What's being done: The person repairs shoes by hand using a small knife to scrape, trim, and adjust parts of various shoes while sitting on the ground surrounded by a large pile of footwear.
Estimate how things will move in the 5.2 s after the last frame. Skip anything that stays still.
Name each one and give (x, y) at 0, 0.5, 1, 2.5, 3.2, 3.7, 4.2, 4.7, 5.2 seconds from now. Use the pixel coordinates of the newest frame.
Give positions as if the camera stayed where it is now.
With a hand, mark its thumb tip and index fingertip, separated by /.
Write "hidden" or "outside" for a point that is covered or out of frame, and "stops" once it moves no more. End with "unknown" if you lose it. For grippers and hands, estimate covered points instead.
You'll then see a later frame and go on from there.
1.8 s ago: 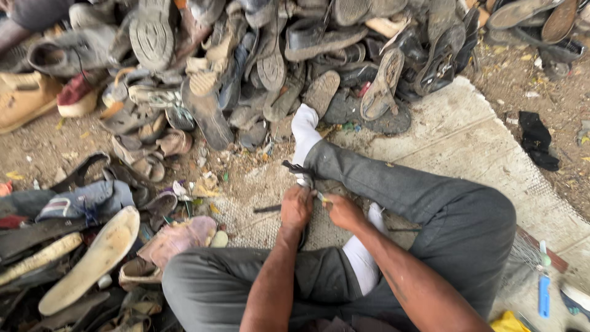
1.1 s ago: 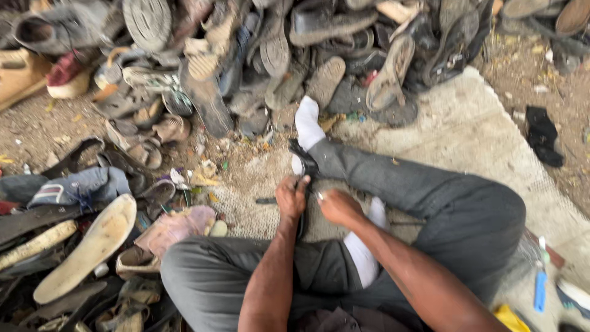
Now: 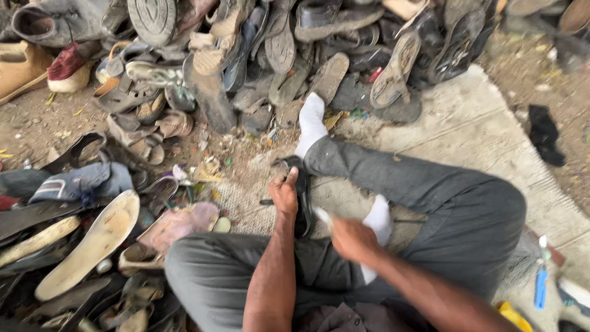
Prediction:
yellow-handled knife: (326, 219) (317, 198) (332, 220) (328, 226) (324, 210) (298, 200) (305, 210) (334, 200) (314, 200)
black sandal with stitched sole: (301, 201) (303, 202) (302, 197) (307, 190) (304, 192) (299, 194) stops
black strapped sandal upper: hidden hidden hidden hidden (271, 185) (282, 187) (289, 200) (256, 190) (279, 185)
left hand: (296, 171)/(297, 175) (287, 171)/(291, 178) (305, 178)/(285, 170) (305, 186)/(306, 193) (296, 197)/(277, 200) (290, 210)/(285, 212) (293, 220)/(289, 224) (283, 200)/(266, 199) (297, 203)/(283, 197)
right hand: (332, 229)/(333, 225) (323, 204)/(324, 204) (333, 226)/(335, 224) (329, 237)/(332, 240) (325, 225)/(326, 221) (309, 204)/(308, 203) (319, 217)/(321, 217) (346, 211)/(346, 209) (321, 206)/(315, 200)

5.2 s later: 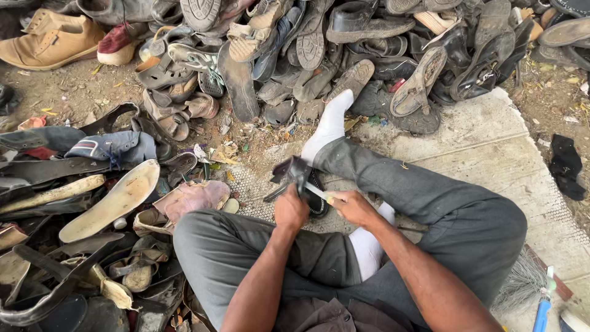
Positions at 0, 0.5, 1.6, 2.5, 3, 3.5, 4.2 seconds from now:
yellow-handled knife: (324, 196) (324, 187) (387, 68) (284, 207) (334, 205) (328, 202) (298, 179)
small dark shoe with brown sole: (352, 81) (352, 81) (352, 81) (282, 176) (289, 173) (300, 161) (293, 167)
left hand: (309, 195)/(295, 188) (149, 238)/(151, 238) (278, 165)/(271, 158) (271, 173)/(272, 169) (278, 189)/(273, 189) (294, 185)/(291, 175) (291, 184)/(290, 183)
right hand: (331, 202)/(326, 196) (317, 204)/(324, 203) (373, 78)/(376, 76) (270, 211)/(275, 191) (335, 212)/(331, 211) (323, 210)/(322, 202) (312, 189)/(310, 183)

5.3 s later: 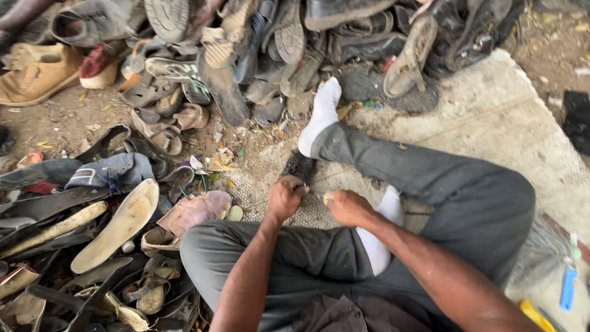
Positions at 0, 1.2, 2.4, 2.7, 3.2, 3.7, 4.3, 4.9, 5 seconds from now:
yellow-handled knife: (324, 197) (343, 203) (344, 197) (345, 182) (338, 179) (336, 189) (330, 207) (337, 189) (342, 196)
small dark shoe with brown sole: (298, 172) (322, 177) (339, 172) (335, 167) (329, 169) (323, 158) (323, 156) (325, 168) (325, 171)
left hand: (308, 188)/(302, 185) (335, 174)/(332, 178) (333, 180)/(341, 170) (333, 182)/(330, 181) (332, 171)/(327, 167) (324, 166)/(310, 151) (320, 162)/(318, 156) (327, 162)/(323, 165) (326, 163)/(322, 166)
right hand: (332, 204)/(331, 206) (346, 215)/(348, 203) (341, 197)/(343, 198) (349, 195)/(345, 192) (336, 182)/(339, 186) (330, 193)/(335, 188) (326, 209)/(328, 206) (340, 197)/(341, 195) (341, 206)/(342, 206)

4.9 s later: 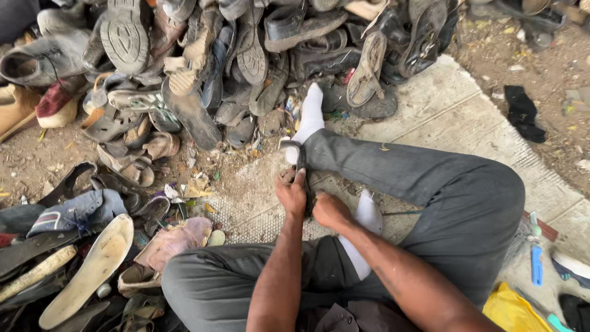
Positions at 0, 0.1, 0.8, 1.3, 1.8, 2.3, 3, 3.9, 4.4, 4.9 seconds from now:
yellow-handled knife: (313, 196) (319, 203) (301, 238) (309, 237) (304, 172) (302, 182) (301, 204) (328, 235) (336, 212) (336, 218)
small dark shoe with brown sole: (299, 178) (299, 181) (293, 188) (294, 188) (292, 188) (292, 193) stops
small dark shoe upper: hidden hidden hidden hidden hidden hidden (272, 199) (244, 248) (279, 186) (281, 186)
left hand: (299, 172)/(296, 175) (298, 173)/(295, 176) (281, 172)/(284, 173) (261, 173)/(271, 177) (284, 170)/(261, 171) (280, 180)/(268, 184) (274, 198)/(260, 201) (250, 247)/(240, 254) (296, 198)/(286, 193) (312, 220)/(299, 194)
right hand: (317, 205)/(318, 202) (319, 213)/(320, 213) (301, 248)/(298, 248) (310, 251)/(309, 251) (309, 180)/(302, 170) (313, 194)/(304, 185) (310, 217)/(303, 210) (343, 239)/(329, 230) (342, 220)/(337, 205) (343, 229)/(339, 212)

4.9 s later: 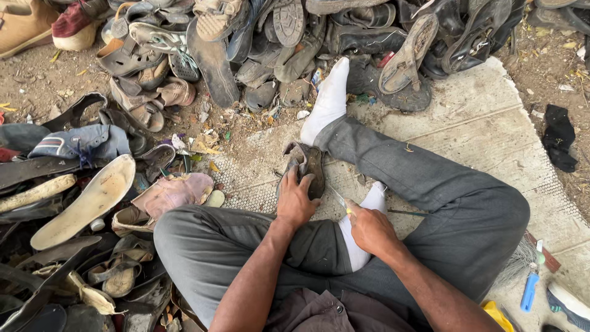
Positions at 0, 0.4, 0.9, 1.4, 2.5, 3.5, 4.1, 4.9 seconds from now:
yellow-handled knife: (345, 206) (338, 209) (335, 199) (335, 185) (520, 26) (402, 131) (330, 196) (322, 186)
dusty tan strapped sandal: (408, 54) (408, 54) (408, 54) (408, 54) (408, 54) (385, 67) (270, 162) (283, 160)
left hand: (319, 203)/(312, 174) (322, 203)/(313, 173) (284, 179)/(289, 163) (166, 188)/(167, 187) (267, 159)/(261, 158) (268, 152)/(267, 154) (277, 175)/(262, 168) (304, 183)/(297, 171)
right hand: (350, 218)/(349, 200) (342, 215)/(338, 201) (340, 208)/(336, 194) (317, 188)/(326, 193) (492, 29)/(497, 34) (382, 134)/(399, 129) (320, 201)/(323, 199) (328, 203)/(325, 193)

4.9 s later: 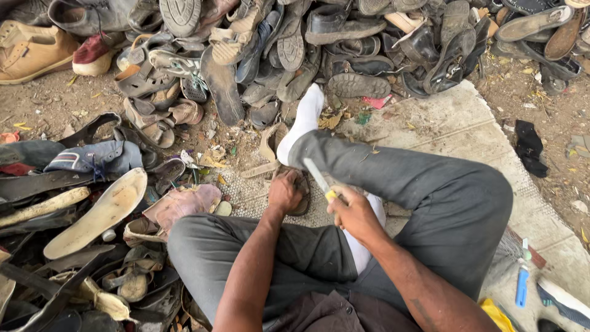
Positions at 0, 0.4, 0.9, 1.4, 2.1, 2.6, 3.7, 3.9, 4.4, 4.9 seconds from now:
yellow-handled knife: (324, 186) (319, 187) (303, 177) (310, 185) (315, 195) (308, 194) (300, 191) (284, 176) (300, 196) (303, 202)
dusty tan strapped sandal: (286, 170) (285, 170) (282, 170) (282, 167) (285, 171) (282, 167) (280, 165) (276, 163) (279, 165) (283, 166)
left hand: (305, 190)/(299, 179) (303, 186)/(296, 185) (301, 186)/(295, 186) (299, 187)/(296, 188) (296, 186)/(293, 188) (291, 179)/(288, 183) (251, 173)/(255, 172) (256, 177)/(262, 180) (264, 181)/(264, 187) (269, 185)/(272, 189)
right hand: (331, 201)/(327, 193) (326, 193)/(324, 190) (314, 187)/(313, 182) (320, 198)/(319, 191) (319, 208)/(320, 202) (314, 212)/(311, 198) (305, 196)/(299, 186) (297, 186)/(290, 177) (308, 204)/(299, 191) (315, 212)/(311, 209)

